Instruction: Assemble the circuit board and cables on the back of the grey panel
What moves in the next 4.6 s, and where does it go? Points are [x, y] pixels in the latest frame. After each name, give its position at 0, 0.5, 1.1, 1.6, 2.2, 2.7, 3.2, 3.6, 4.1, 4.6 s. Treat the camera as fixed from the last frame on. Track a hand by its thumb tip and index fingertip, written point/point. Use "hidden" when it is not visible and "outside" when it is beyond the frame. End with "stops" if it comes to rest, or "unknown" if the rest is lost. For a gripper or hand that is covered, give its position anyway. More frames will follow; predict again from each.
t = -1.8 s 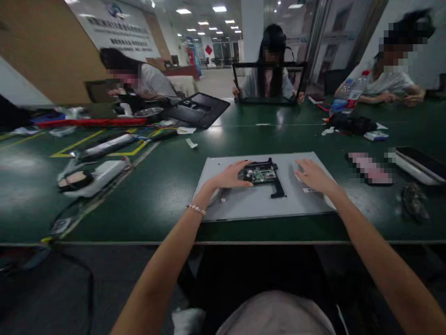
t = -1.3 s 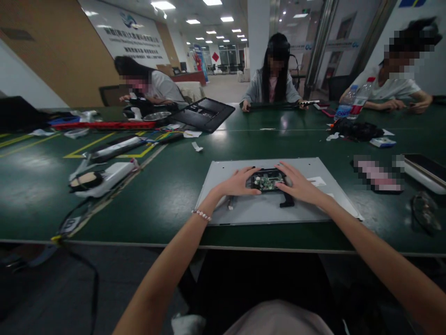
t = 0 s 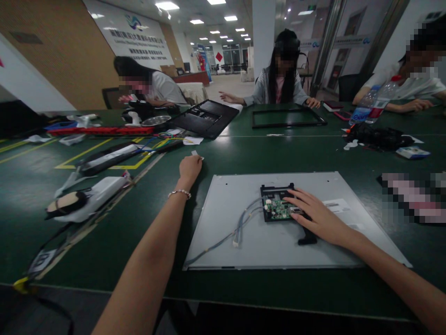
grey cable bundle: [238, 227] [238, 227] [238, 227] [238, 227] [238, 227] [238, 227] [238, 227] [238, 227] [238, 227] [251, 230]
long white tape strip: [196, 154] [209, 156] [229, 159] [281, 192] hidden hidden [260, 199] [261, 201] [261, 200] [268, 201]
small white tape piece: hidden hidden hidden [283, 189] [295, 181] [293, 185] [294, 189] stops
left hand: [200, 160]/[200, 162] [199, 159]/[200, 160] [225, 159]/[228, 158] [273, 186]/[276, 184] [253, 190]/[257, 188] [253, 195]/[259, 186] [256, 200]/[261, 183] [258, 201]/[259, 196] [255, 198]/[260, 194] [259, 198]/[262, 199]
right hand: [293, 216]/[283, 200] [300, 219]/[289, 202] [302, 219]/[293, 200] [286, 193]/[279, 182] [298, 181]/[289, 178] [298, 190]/[287, 182] [298, 190]/[292, 191] [297, 192]/[292, 187] [297, 190]/[292, 189] [275, 206]/[265, 196]

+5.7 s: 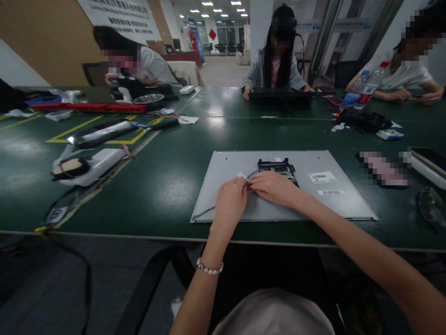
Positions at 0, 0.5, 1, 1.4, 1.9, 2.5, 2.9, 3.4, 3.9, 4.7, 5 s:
grey metal display panel: [275, 185] [275, 185] [275, 185] [276, 185] [257, 182] [217, 172] [206, 168] [202, 165] stops
circuit board in black bracket: [277, 173] [277, 173] [277, 173] [277, 173] [259, 171] [217, 165] [206, 161] [202, 158] [194, 148] [189, 148] [189, 148]
grey cable bundle: [247, 183] [249, 182] [252, 180] [252, 180] [218, 187] [176, 176] [163, 172] [159, 169] [154, 162] [159, 158] [160, 155]
long white tape strip: [242, 176] [245, 179] [248, 183] [250, 186] [224, 175] [186, 172] [173, 169] [166, 158] [166, 158] hidden hidden
small white tape piece: [278, 159] [278, 159] [278, 159] [278, 159] [262, 157] [227, 151] [217, 148] [211, 146] hidden hidden hidden
left hand: [244, 187]/[249, 187] [245, 185]/[247, 185] [247, 186]/[249, 182] [245, 182]/[248, 171] [256, 186]/[262, 179] [255, 189]/[261, 189] [252, 189]/[260, 186] [218, 172]/[210, 158] [206, 152]/[198, 147] [168, 156]/[171, 148] [162, 158]/[155, 149]
right hand: [254, 190]/[250, 195] [251, 229]/[246, 196] [319, 191]/[314, 173] [329, 195]/[321, 178] [303, 193]/[295, 175] [256, 186]/[250, 173] [244, 187]/[236, 170] [231, 177]/[229, 167] stops

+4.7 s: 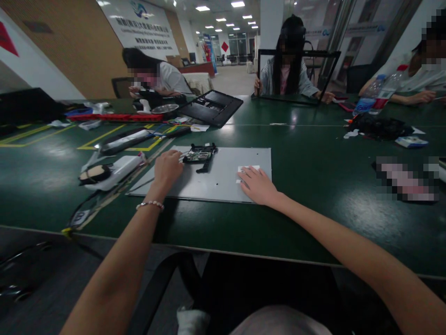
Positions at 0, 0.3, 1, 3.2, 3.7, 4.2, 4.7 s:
grey metal display panel: [211, 172] [211, 172] [211, 172] [230, 179] [239, 183] [252, 187] [265, 191]
circuit board in black bracket: [199, 154] [199, 154] [199, 154] hidden [225, 158] [235, 164] [246, 167]
grey cable bundle: [172, 165] [173, 162] [176, 160] hidden [220, 182] stops
long white tape strip: hidden hidden [177, 154] hidden [205, 139] stops
left hand: [180, 163]/[183, 155] [175, 165]/[168, 155] [180, 159]/[178, 152] unknown
right hand: [240, 183]/[238, 174] [241, 184]/[239, 174] [240, 183]/[238, 173] [273, 193]/[265, 179] [281, 196]/[272, 182] [307, 200]/[296, 186] [337, 180]/[334, 167]

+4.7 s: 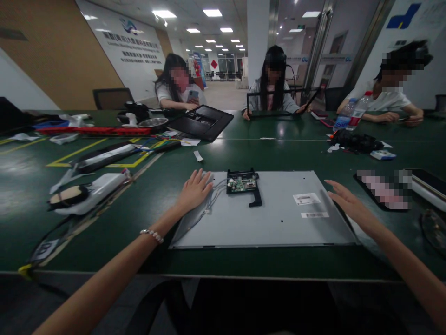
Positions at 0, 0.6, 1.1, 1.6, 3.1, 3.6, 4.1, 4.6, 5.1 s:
grey metal display panel: [261, 207] [275, 214] stops
circuit board in black bracket: [242, 183] [249, 185] [249, 185] [249, 185] [267, 193] [281, 202] stops
grey cable bundle: [212, 198] [212, 198] [212, 198] [212, 198] [230, 221] [241, 234] [219, 242] [225, 237] [225, 237]
left hand: [211, 185]/[210, 174] [205, 161]/[204, 154] [194, 164]/[198, 160] [218, 170]/[218, 164] [263, 191]/[259, 180] [280, 201]/[273, 187] [274, 219]/[264, 195] [273, 220]/[271, 201] [271, 222]/[265, 203]
right hand: [329, 194]/[325, 182] [322, 206]/[316, 194] [321, 206]/[314, 194] [324, 207]/[317, 194] [327, 209]/[319, 198] stops

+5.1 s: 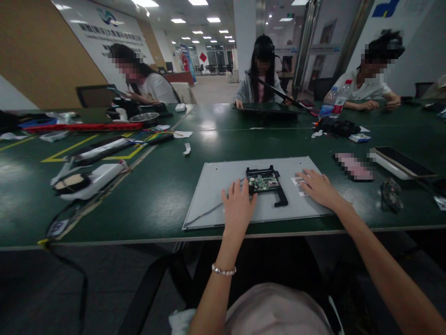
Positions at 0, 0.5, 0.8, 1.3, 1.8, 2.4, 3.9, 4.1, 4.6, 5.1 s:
left hand: [253, 194]/[248, 180] [252, 194]/[246, 181] [251, 196]/[247, 184] [251, 196]/[244, 184] [251, 197]/[244, 184] [224, 193]/[219, 180] [184, 156]/[188, 154] [183, 154]/[185, 155] [185, 160]/[187, 160] [190, 158]/[189, 152]

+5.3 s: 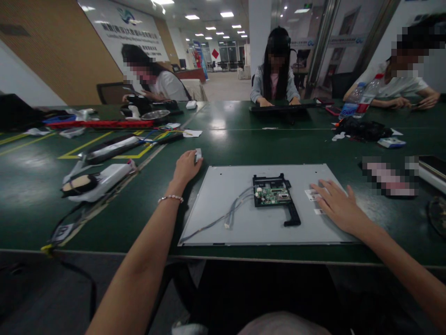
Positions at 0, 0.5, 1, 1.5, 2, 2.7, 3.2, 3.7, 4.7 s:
grey cable bundle: [231, 211] [231, 211] [231, 211] [231, 211] [231, 211] [242, 215] [231, 216] [240, 209] [241, 206]
long white tape strip: [199, 154] [198, 155] [199, 154] [198, 153] [211, 167] [245, 204] [239, 199] [237, 201] [243, 211]
left hand: [201, 159]/[198, 152] [201, 161]/[198, 152] [200, 162]/[199, 156] [194, 159]/[197, 157] [232, 187]/[234, 188] [246, 215]/[247, 202] [230, 220]/[232, 205] [234, 222]/[244, 208] [239, 211]/[245, 204]
right hand: [321, 199]/[313, 187] [319, 200]/[311, 188] [320, 201]/[314, 188] [320, 201]/[316, 188] [294, 191]/[284, 174] [261, 211]/[246, 204] [251, 207]/[246, 209] [250, 212]/[245, 215] [276, 199]/[267, 199]

